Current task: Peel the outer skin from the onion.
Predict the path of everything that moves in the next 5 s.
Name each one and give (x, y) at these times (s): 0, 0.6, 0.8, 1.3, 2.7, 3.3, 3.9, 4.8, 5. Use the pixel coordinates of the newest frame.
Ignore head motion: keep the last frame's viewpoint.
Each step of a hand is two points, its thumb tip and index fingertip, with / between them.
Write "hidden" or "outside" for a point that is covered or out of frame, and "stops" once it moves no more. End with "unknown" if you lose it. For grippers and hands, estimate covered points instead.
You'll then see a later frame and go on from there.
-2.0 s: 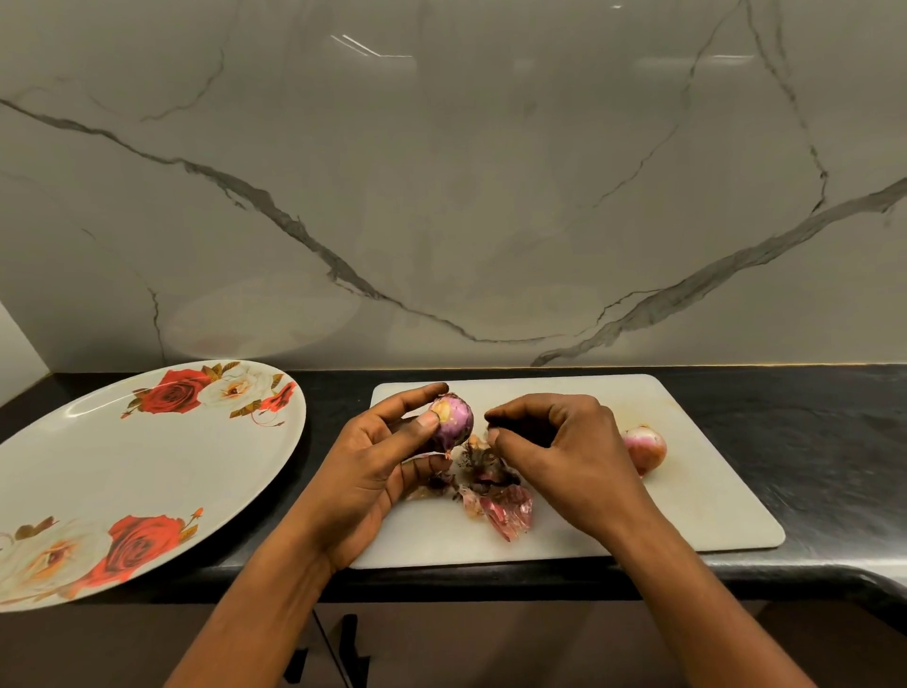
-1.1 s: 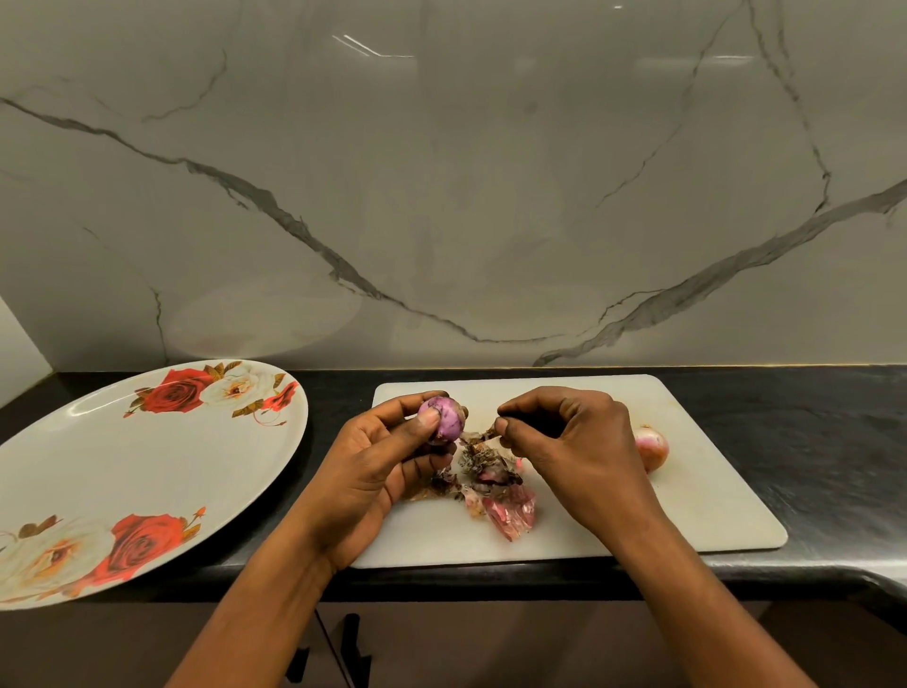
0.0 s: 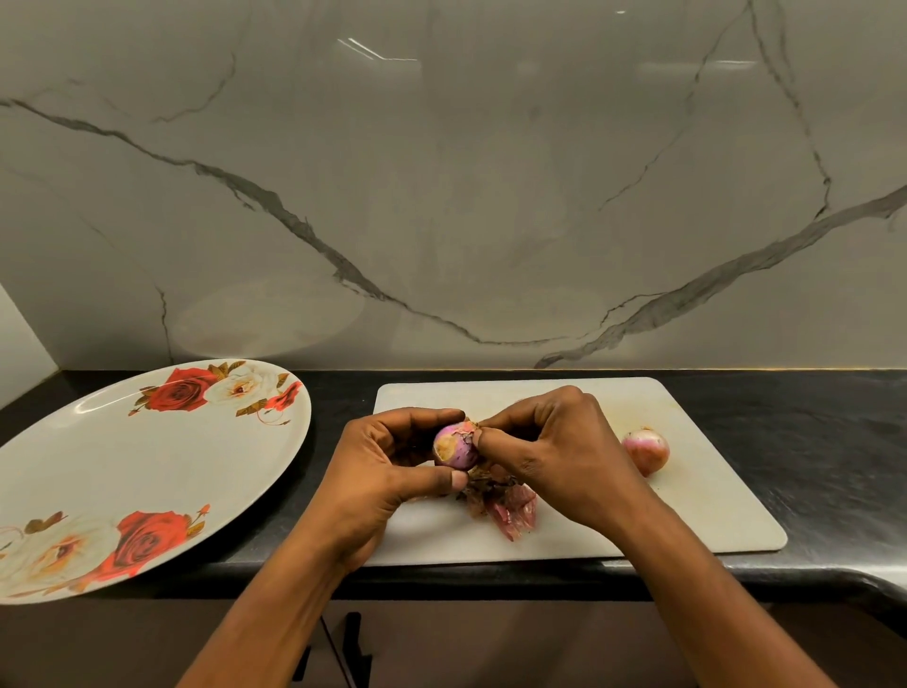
right hand: (479, 433)/(471, 434) (483, 427)/(476, 420) (496, 435)/(480, 420) (487, 433)/(475, 430) (504, 422)/(481, 426) (478, 427)/(468, 436) (505, 424)/(488, 415) (484, 435)/(476, 444) (483, 439)/(485, 457)

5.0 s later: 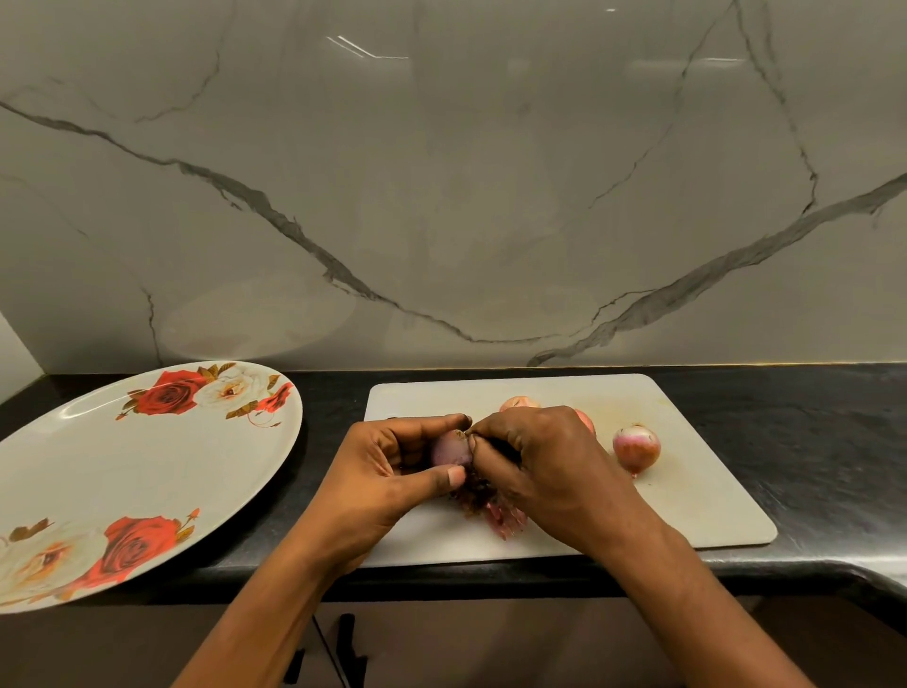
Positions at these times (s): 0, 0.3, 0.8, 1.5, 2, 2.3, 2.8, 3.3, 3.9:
small purple onion: (452, 450) (449, 441) (437, 425) (443, 438) stops
left hand: (456, 477)/(457, 418) (447, 474)/(455, 416) (434, 449)/(441, 397) (448, 474)/(445, 413) (452, 479)/(448, 420) (450, 472)/(447, 413) (453, 475)/(451, 413) (450, 472)/(451, 412) (451, 468)/(446, 410)
right hand: (474, 438)/(478, 456) (481, 425)/(467, 429) (500, 429)/(489, 422) (460, 430)/(459, 414) (463, 433)/(452, 424) (491, 428)/(469, 418) (468, 426)/(461, 425) (480, 432)/(467, 425) (479, 421)/(472, 418)

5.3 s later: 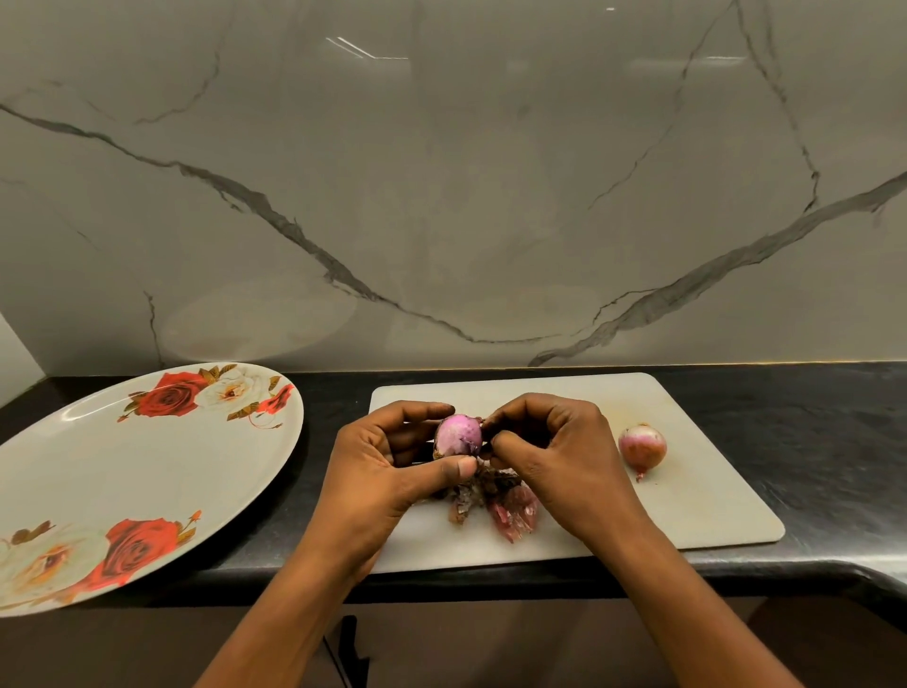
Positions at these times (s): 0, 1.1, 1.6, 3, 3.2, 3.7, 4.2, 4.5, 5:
small purple onion: (458, 437) (457, 430) (455, 423) (448, 420) stops
left hand: (469, 476)/(453, 412) (455, 473)/(442, 421) (452, 459)/(442, 395) (437, 437)/(441, 395) (442, 440)/(442, 397) (437, 435)/(439, 398) (433, 431)/(436, 386) (438, 441)/(440, 395) (441, 448)/(441, 401)
right hand: (502, 435)/(485, 426) (471, 431)/(471, 403) (493, 430)/(466, 396) (481, 421)/(475, 394) (473, 427)/(470, 403) (490, 411)/(484, 403) (499, 430)/(490, 406) (464, 436)/(470, 398) (483, 431)/(469, 411)

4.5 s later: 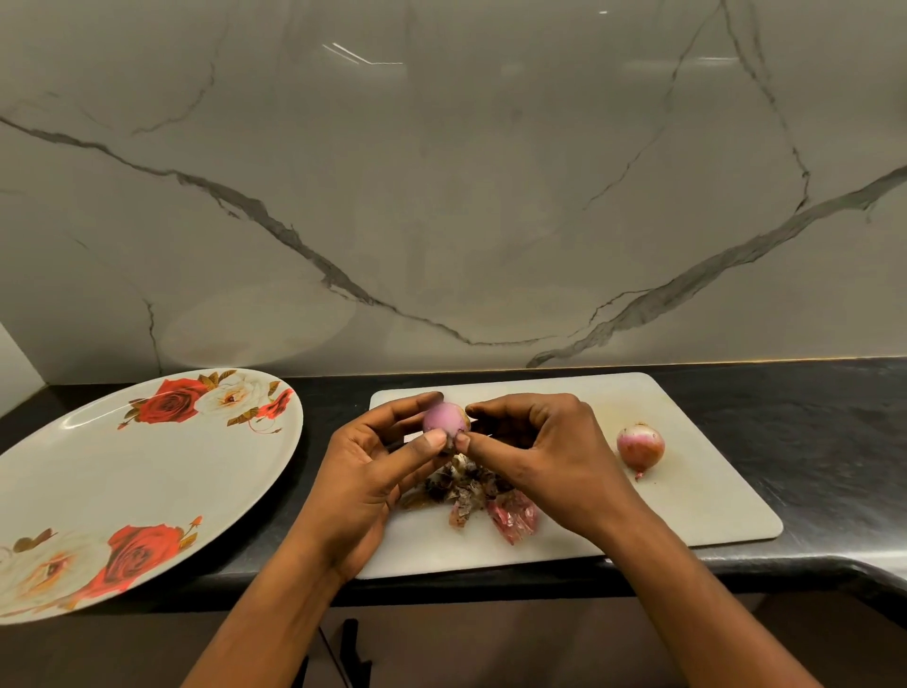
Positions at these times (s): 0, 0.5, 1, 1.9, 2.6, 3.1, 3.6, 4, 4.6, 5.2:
left hand: (436, 443)/(438, 397) (439, 450)/(438, 404) (436, 447)/(432, 399) (434, 446)/(431, 400) (432, 446)/(427, 401) (429, 440)/(428, 397) (422, 429)/(435, 390) stops
right hand: (462, 438)/(467, 400) (480, 433)/(466, 413) (469, 435)/(465, 420) (475, 443)/(469, 428) (467, 437)/(466, 425) (471, 434)/(466, 422) (502, 432)/(469, 432) (499, 440)/(475, 447) (462, 442)/(459, 435) (472, 441)/(462, 443)

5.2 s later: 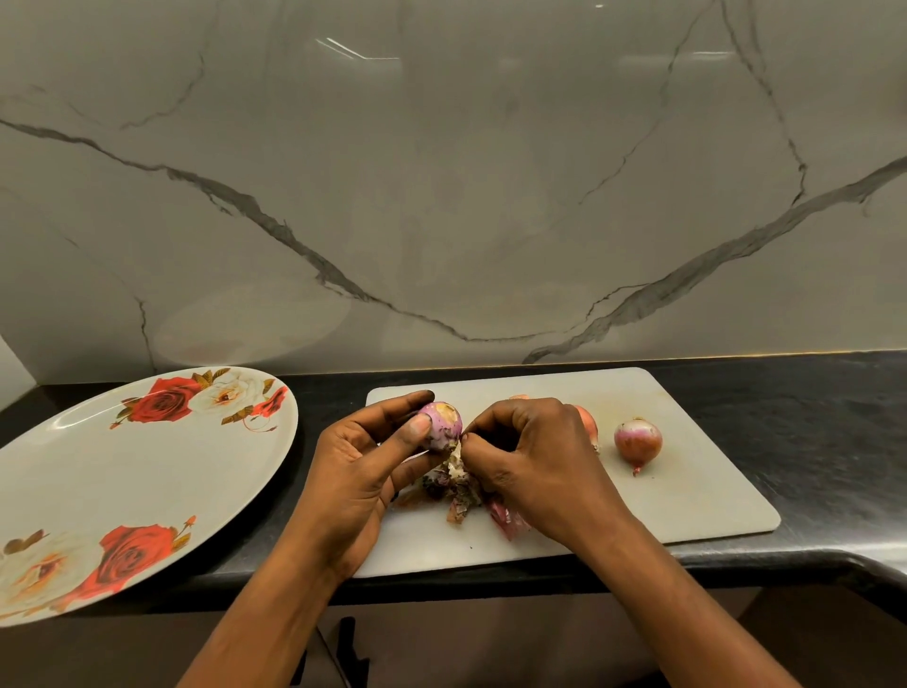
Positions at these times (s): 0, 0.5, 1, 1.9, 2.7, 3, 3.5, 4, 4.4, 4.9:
small purple onion: (439, 426) (437, 427) (439, 424) (428, 414) (435, 422) (434, 418) (440, 419) (449, 434) stops
left hand: (421, 428)/(428, 396) (429, 435)/(426, 399) (424, 428)/(428, 397) (417, 422)/(415, 385) (431, 444)/(426, 393) (418, 429)/(427, 395) (424, 427)/(428, 391) (440, 432)/(450, 405) (452, 464)/(454, 408) (452, 459)/(455, 411)
right hand: (468, 438)/(459, 439) (458, 434)/(456, 424) (455, 419)/(460, 422) (490, 417)/(480, 436) (459, 433)/(453, 441) (479, 423)/(473, 428) (504, 431)/(478, 429) (470, 432)/(461, 409) (483, 431)/(470, 422) (480, 433)/(467, 434)

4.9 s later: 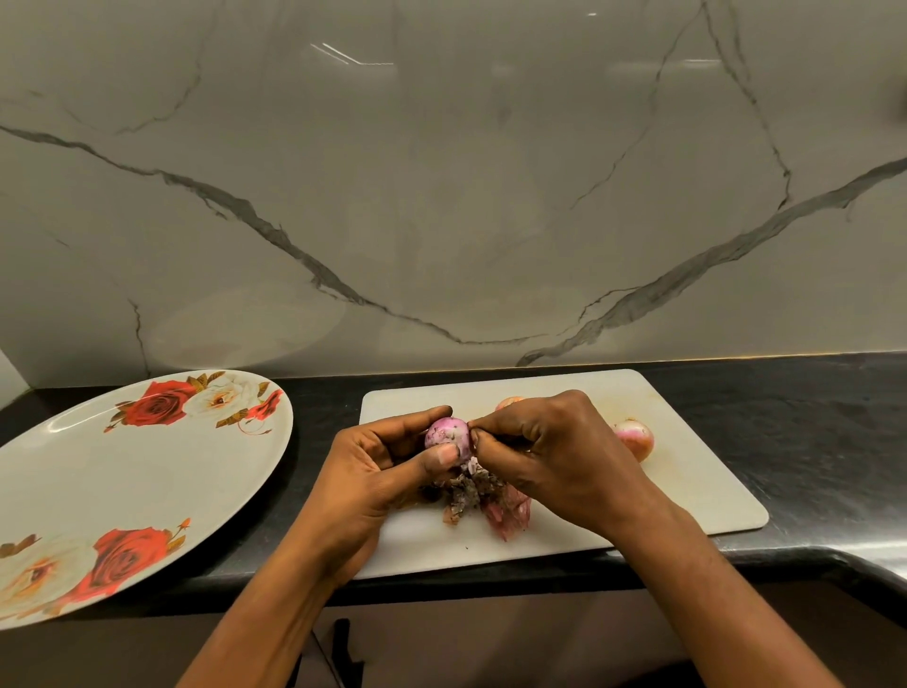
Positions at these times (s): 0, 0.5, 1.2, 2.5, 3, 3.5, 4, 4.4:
left hand: (445, 460)/(449, 413) (440, 457)/(443, 408) (439, 458)/(447, 413) (442, 447)/(444, 410) (421, 438)/(440, 404) (432, 442)/(449, 412) stops
right hand: (473, 434)/(460, 435) (473, 436)/(464, 420) (473, 437)/(465, 424) (475, 427)/(465, 413) (503, 438)/(483, 421) (467, 436)/(463, 416) (476, 435)/(468, 421) (466, 444)/(466, 415)

